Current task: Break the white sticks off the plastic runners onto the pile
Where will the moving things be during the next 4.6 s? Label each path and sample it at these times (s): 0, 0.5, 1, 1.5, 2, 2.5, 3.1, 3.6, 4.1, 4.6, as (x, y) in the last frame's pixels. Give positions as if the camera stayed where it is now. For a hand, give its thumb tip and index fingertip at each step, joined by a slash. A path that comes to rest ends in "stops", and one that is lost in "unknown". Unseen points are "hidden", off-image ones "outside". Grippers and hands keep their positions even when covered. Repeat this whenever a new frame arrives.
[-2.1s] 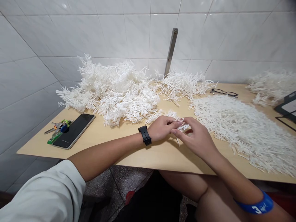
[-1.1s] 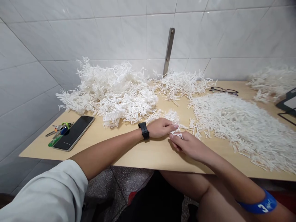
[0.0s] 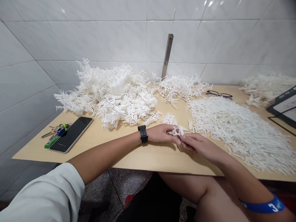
white branched plastic runner with sticks: (177, 129) (177, 132) (180, 132) (178, 130) (179, 131) (175, 131) (174, 131) (178, 139) stops
left hand: (183, 145)/(178, 141) (181, 140)/(171, 143) (182, 136)/(170, 140) (181, 141)/(170, 144) (178, 133)/(166, 137) (175, 136)/(164, 138) (177, 142)/(165, 143) (177, 149)/(169, 148) (174, 142)/(164, 142) (176, 146)/(167, 146)
right hand: (179, 136)/(188, 150) (182, 150)/(195, 155) (191, 129)/(189, 129) (179, 146)/(191, 151) (209, 125)/(203, 120) (178, 142)/(192, 150) (173, 135)/(179, 139) (177, 148)/(194, 150) unknown

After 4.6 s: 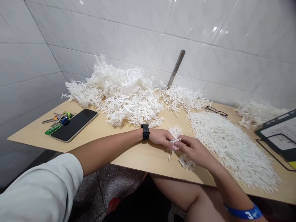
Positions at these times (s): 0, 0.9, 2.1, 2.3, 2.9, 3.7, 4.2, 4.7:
white branched plastic runner with sticks: (178, 145) (178, 143) (178, 142) (177, 142) (177, 141) (174, 132) (175, 142) (176, 144)
left hand: (178, 152)/(168, 151) (175, 141)/(163, 141) (178, 129)/(177, 131) (179, 130)/(174, 131) (179, 128)/(175, 127) (182, 130)/(176, 128) (180, 128)/(176, 127) (177, 137)/(176, 131)
right hand: (174, 143)/(178, 151) (191, 146)/(201, 156) (189, 146)/(184, 146) (186, 146)/(182, 147) (186, 148)/(184, 151) (171, 142)/(170, 137) (174, 136)/(174, 142) (178, 135)/(178, 138)

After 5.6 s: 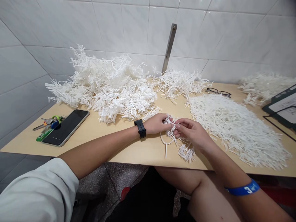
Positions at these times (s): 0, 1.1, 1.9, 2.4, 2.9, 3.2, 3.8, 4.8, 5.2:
white branched plastic runner with sticks: (174, 134) (168, 141) (170, 139) (165, 137) (170, 141) (168, 141) (172, 142) (168, 141) (171, 141)
left hand: (174, 126)/(172, 127) (170, 131)/(172, 131) (176, 130)/(171, 129) (173, 129)/(170, 128) (178, 127)/(173, 126) (177, 129)/(170, 127) (179, 125)/(173, 127) (176, 124)/(168, 128) (179, 124)/(174, 125)
right hand: (174, 125)/(175, 126) (188, 132)/(197, 140) (173, 127)/(177, 133) (191, 129)/(197, 137) (170, 126)/(176, 134) (178, 134)/(190, 142) (174, 124)/(175, 130) (212, 118)/(213, 124) (172, 129)/(175, 134)

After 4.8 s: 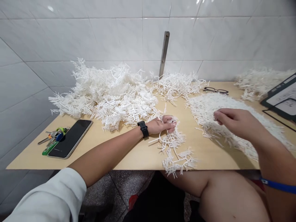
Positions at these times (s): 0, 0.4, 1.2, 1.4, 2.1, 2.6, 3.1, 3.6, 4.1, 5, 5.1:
white branched plastic runner with sticks: (173, 144) (175, 144) (176, 137) (177, 140) (179, 138) (161, 134) (147, 125) (157, 133) (175, 122) (181, 121) (180, 122)
left hand: (179, 126)/(171, 130) (182, 126)/(176, 127) (177, 118)/(172, 121) (180, 122)/(175, 124) (177, 122)/(175, 108) (163, 99)/(140, 67) (141, 79)/(104, 51) (166, 93)/(161, 79) (183, 88)/(192, 62) (181, 122)/(180, 123) (181, 122)/(179, 122)
right hand: (212, 116)/(215, 123) (175, 131)/(178, 136) (188, 131)/(182, 132) (181, 128)/(183, 132) (185, 128)/(192, 139) (180, 128)/(180, 135) (184, 132)/(184, 134) (182, 131)/(181, 115) (182, 130)/(182, 140) (159, 165)/(147, 153) (154, 174)/(141, 160)

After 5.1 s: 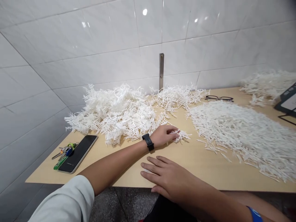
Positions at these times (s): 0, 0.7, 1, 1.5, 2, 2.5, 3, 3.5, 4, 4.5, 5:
white branched plastic runner with sticks: (180, 134) (179, 136) (178, 141) (179, 141) (177, 143) (179, 138) (171, 135) (176, 136) (173, 131) (172, 134) (173, 134)
left hand: (180, 135)/(179, 134) (181, 136)/(179, 138) (182, 141)/(178, 143) (180, 139)/(177, 140) (179, 140)/(173, 140) (180, 137)/(179, 137) (177, 127)/(174, 130) (180, 132)/(177, 134) (178, 126)/(173, 127) (175, 124)/(171, 128) (181, 131)/(176, 133)
right hand: (152, 191)/(139, 175) (189, 137)/(186, 137) (182, 144)/(190, 153) (211, 134)/(203, 129) (181, 153)/(193, 164) (192, 137)/(189, 136) (177, 142)/(180, 146) (175, 140)/(184, 152) (206, 129)/(210, 142) (173, 149)/(185, 158) (180, 137)/(184, 143)

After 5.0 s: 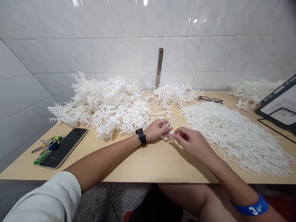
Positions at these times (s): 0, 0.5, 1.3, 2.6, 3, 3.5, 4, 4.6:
white branched plastic runner with sticks: (167, 131) (169, 132) (168, 132) (164, 132) (165, 133) (171, 135) (172, 138) (169, 141)
left hand: (175, 128)/(170, 130) (176, 132)/(171, 132) (173, 125)/(167, 128) (170, 121)/(167, 121) (171, 123)/(172, 123) (175, 132)/(173, 130) (172, 138)/(173, 132) (177, 143)/(175, 135)
right hand: (174, 134)/(177, 140) (168, 138)/(174, 141) (196, 127)/(195, 132) (170, 140)/(167, 136) (166, 136)/(168, 133) (175, 131)/(178, 138) (175, 133)/(184, 143) (174, 141)/(181, 150)

